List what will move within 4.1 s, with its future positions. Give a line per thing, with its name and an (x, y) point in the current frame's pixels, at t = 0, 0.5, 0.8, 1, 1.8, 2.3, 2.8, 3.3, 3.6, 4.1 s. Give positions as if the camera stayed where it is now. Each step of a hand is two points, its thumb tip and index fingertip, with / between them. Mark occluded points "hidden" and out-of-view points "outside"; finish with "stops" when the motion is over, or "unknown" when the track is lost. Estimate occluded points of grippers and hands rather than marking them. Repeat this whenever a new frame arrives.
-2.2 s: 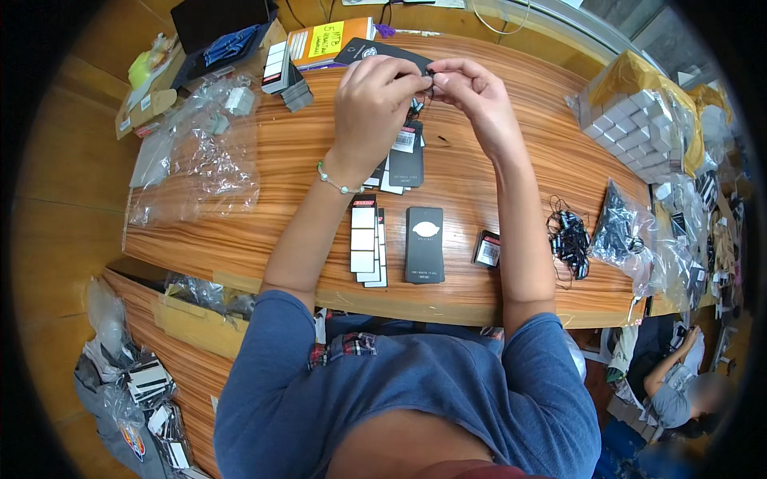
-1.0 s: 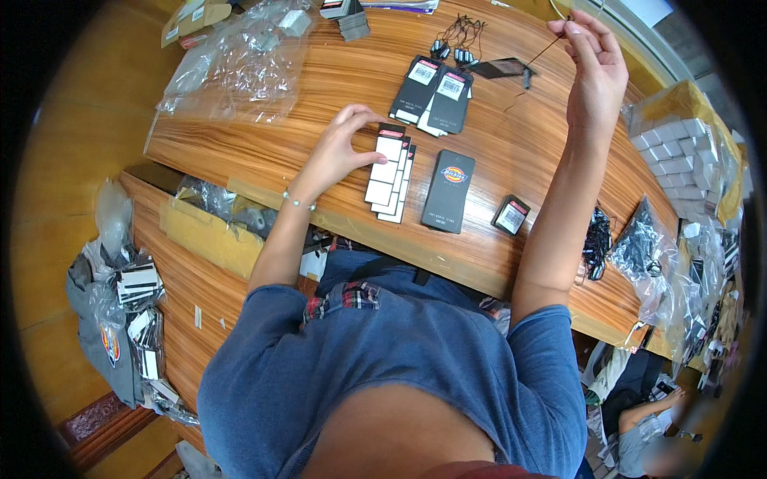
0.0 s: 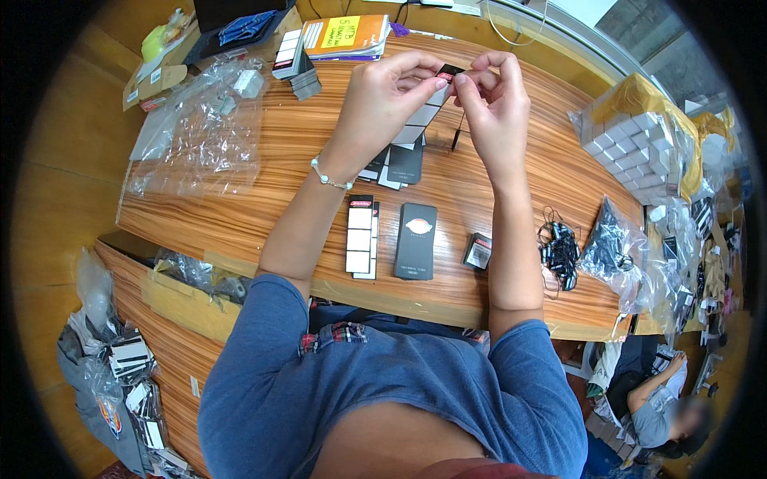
black hang tag with barcode label: (457, 135) (433, 139) (420, 146) (446, 117) (435, 109) (446, 125) (446, 133) (445, 139) (436, 131) (433, 135)
black seal string: (461, 113) (457, 112) (439, 113) (480, 80) (472, 87) (455, 82) (454, 82) (453, 83) (455, 90) (452, 95)
long white label tag: (423, 111) (447, 78) (433, 68) (459, 88) hidden hidden hidden hidden hidden hidden
left hand: (443, 85)/(439, 67) (439, 87)/(441, 74) (440, 84)/(450, 77) (437, 88)/(446, 82) (445, 78)/(443, 66) (442, 78)/(444, 65) (440, 77)/(442, 67) (441, 78)/(443, 67) (443, 84)/(446, 76) (442, 91)/(446, 80)
right hand: (460, 77)/(474, 68) (457, 73)/(466, 62) (468, 70)/(456, 71) (533, 62)/(524, 57) (490, 76)/(482, 56) (469, 85)/(474, 75) (468, 87)/(476, 76) (465, 87)/(474, 76) (463, 88)/(472, 77) (456, 94)/(459, 81)

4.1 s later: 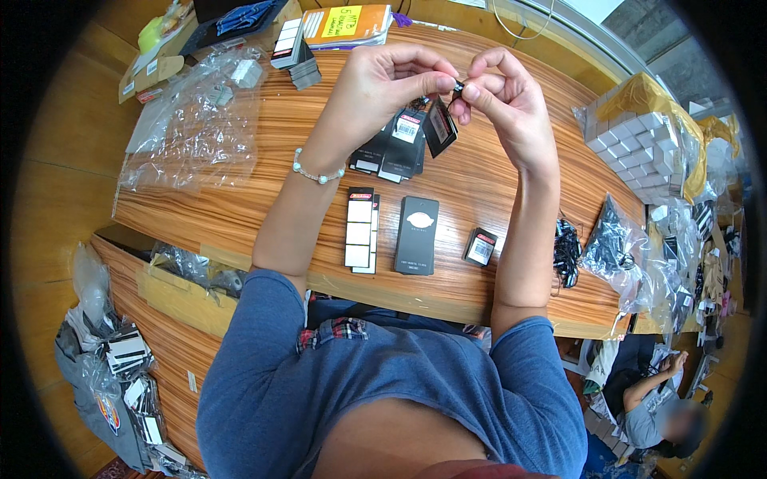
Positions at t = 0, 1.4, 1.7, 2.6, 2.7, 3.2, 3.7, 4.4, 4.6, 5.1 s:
black hang tag with barcode label: (439, 128) (371, 129) (378, 135) stops
black seal string: (458, 87) (402, 72) (403, 73) (395, 84) (395, 84) (395, 84) (395, 84) (395, 84) (395, 84) hidden
black logo hang tag: (417, 236) (417, 236) (417, 236) (417, 236) (418, 234) (428, 249) (419, 207) (527, 229) (527, 225) (486, 147)
small barcode tag: (482, 248) (482, 248) (482, 248) (482, 248) (480, 247) (468, 254) (410, 188) (523, 224) (525, 221) (493, 146)
black seal string: hidden hidden hidden hidden hidden hidden hidden (590, 248) (605, 211) (513, 111)
left hand: (449, 82)/(454, 71) (370, 103)/(374, 94) (375, 109)/(376, 93) (417, 237)/(419, 193) (413, 229)/(416, 192) (423, 233)/(430, 201) (400, 185)/(398, 151) (514, 213)/(524, 209) (519, 210)/(530, 208) (493, 140)/(501, 125)
right hand: (464, 86)/(466, 73) (456, 10)/(449, 12) (434, 16)/(424, 18) (492, 238)/(496, 217) (485, 251)/(492, 226) (472, 252)/(476, 230) (575, 284)/(577, 279) (594, 243)/(596, 238) (618, 207)/(621, 195) (580, 92)/(566, 68)

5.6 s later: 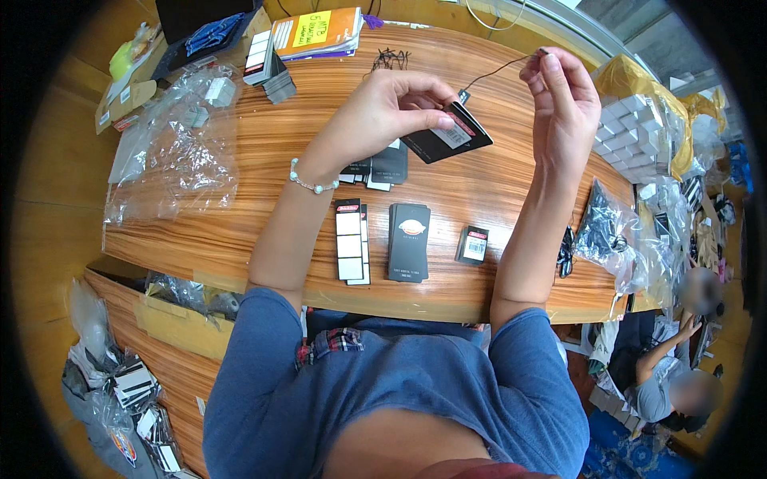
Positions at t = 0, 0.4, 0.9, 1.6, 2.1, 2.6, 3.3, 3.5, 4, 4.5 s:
black logo hang tag: (446, 135) (431, 84) (421, 76) (416, 95) (418, 55) (435, 73) (439, 113) (469, 141) (465, 130) (437, 129)
small barcode tag: (453, 129) (436, 75) (422, 67) (425, 75) hidden hidden (444, 105) (471, 134) (470, 123) hidden
black seal string: (472, 86) (476, 52) (464, 81) (448, 120) (418, 110) (440, 120) (470, 93) (485, 109) (488, 105) (450, 104)
long white label tag: (349, 239) (349, 239) (349, 239) (349, 239) (349, 239) (349, 239) (349, 239) (349, 239) (348, 240) (414, 100)
left hand: (450, 124)/(454, 106) (429, 75)/(422, 60) (418, 64)/(410, 50) (430, 77)/(422, 61) (412, 71)/(419, 61) (420, 78)/(431, 69) (442, 105)/(449, 87) (422, 112)/(420, 72) (343, 225)/(344, 189) (416, 67)/(405, 52)
right hand: (549, 63)/(542, 49) (484, 56)/(479, 56) (444, 66)/(447, 67) (443, 65)/(445, 69) (437, 63)/(433, 52) (475, 51)/(470, 50) (545, 52)/(533, 47) (535, 49)/(522, 39) (530, 50)/(526, 32) (445, 71)/(450, 54)

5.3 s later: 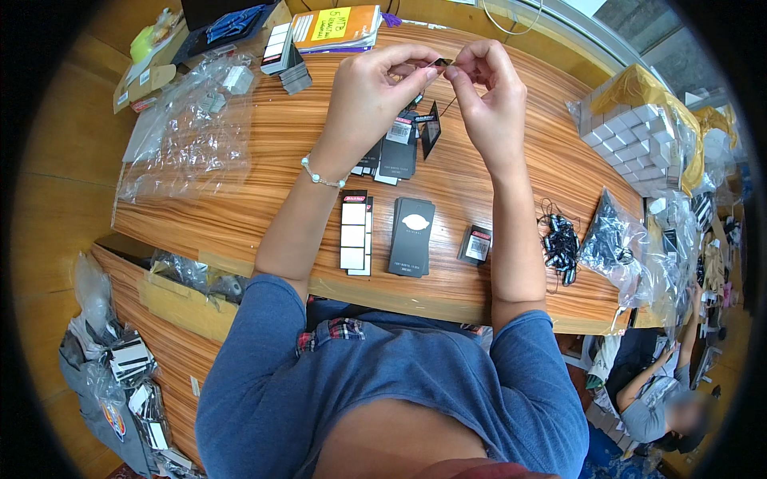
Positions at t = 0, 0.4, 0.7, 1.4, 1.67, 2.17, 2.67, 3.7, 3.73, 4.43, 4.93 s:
black logo hang tag: (431, 131) (445, 124) (436, 116) (426, 102) (441, 103) (457, 116) (433, 117) (412, 124) (411, 124) (438, 121) (362, 125)
small barcode tag: hidden hidden hidden hidden (441, 90) (462, 105) hidden hidden hidden (444, 107) (363, 111)
black seal string: (446, 108) (444, 99) (435, 95) (457, 79) (466, 71) (477, 75) (444, 69) (422, 86) (421, 86) (478, 48) (385, 80)
long white label tag: (436, 66) (437, 67) (434, 63) hidden hidden hidden hidden hidden hidden hidden (352, 169)
left hand: (436, 72)/(434, 57) (433, 74)/(433, 61) (427, 72)/(438, 63) (430, 82)/(442, 77) (423, 74)/(432, 74) (453, 97)/(446, 83) (430, 65)/(434, 53) (420, 74)/(427, 72) (421, 74)/(428, 72) (448, 88)/(452, 61) (368, 96)/(371, 89)
right hand: (450, 67)/(460, 61) (445, 67)/(454, 59) (450, 65)/(448, 46) (496, 48)/(484, 49) (553, 54)/(544, 51) (538, 51)/(534, 48) (456, 74)/(463, 59) (430, 83)/(441, 70) (429, 84)/(440, 69) (476, 52)/(460, 56) (460, 29)/(444, 33)

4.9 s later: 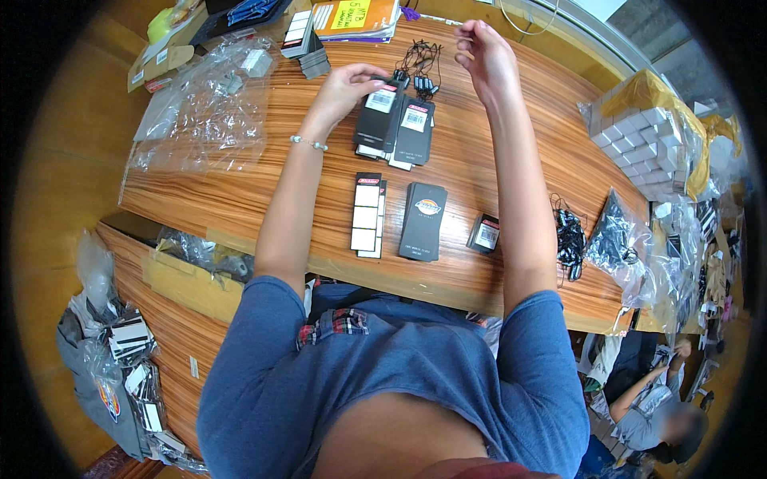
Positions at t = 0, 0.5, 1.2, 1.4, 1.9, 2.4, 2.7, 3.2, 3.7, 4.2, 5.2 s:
black logo hang tag: (423, 222) (423, 222) (423, 222) (423, 222) (425, 219) (452, 252) (462, 250) (461, 234) (475, 233) (509, 157) (469, 138)
small barcode tag: (485, 234) (485, 234) (485, 234) (485, 234) (490, 231) (469, 233) (468, 235) (466, 214) (486, 212) (515, 143) (480, 128)
black seal string: hidden hidden hidden hidden hidden hidden hidden (568, 257) (611, 235) (566, 94) (509, 92)
left hand: (387, 83)/(390, 77) (373, 78)/(370, 74) (362, 71)/(353, 63) (426, 169)/(422, 144) (431, 214)/(435, 179) (453, 227)/(457, 206) (454, 229)/(460, 200) (453, 206)/(461, 176) (479, 198)/(493, 172) (510, 135)/(521, 122) (479, 119)/(491, 108)
right hand: (480, 25)/(464, 28) (424, 21)/(416, 30) (490, 55)/(486, 50) (505, 194)/(508, 180) (493, 227)/(499, 212) (468, 230)/(483, 207) (531, 247)/(537, 235) (565, 259)/(569, 253) (620, 226)/(616, 227) (583, 90)/(573, 73) (578, 65)/(578, 54)

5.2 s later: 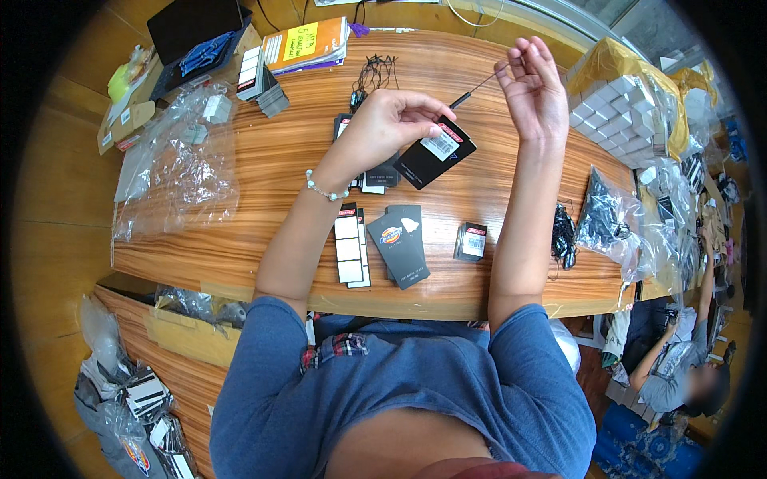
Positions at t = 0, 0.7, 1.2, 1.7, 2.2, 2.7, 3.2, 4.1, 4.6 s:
black logo hang tag: (434, 153) (391, 81) (393, 88) (396, 92) (396, 93) (399, 72) (400, 71) (362, 41) (408, 102)
small barcode tag: (442, 141) (389, 70) (392, 74) (398, 74) (399, 76) hidden hidden hidden (406, 93)
black seal string: (467, 95) (412, 98) (412, 113) (412, 128) (421, 129) (420, 124) (418, 121) (388, 113) (449, 64)
left hand: (441, 131)/(451, 117) (382, 65)/(375, 45) (392, 71)/(383, 49) unknown
right hand: (533, 51)/(532, 39) (426, 61)/(426, 51) (413, 67)/(417, 63) (416, 65)/(419, 62) (419, 67)/(423, 60) (418, 69)/(424, 59) (417, 67)/(428, 54) (419, 64)/(411, 61) (525, 44)/(518, 43)

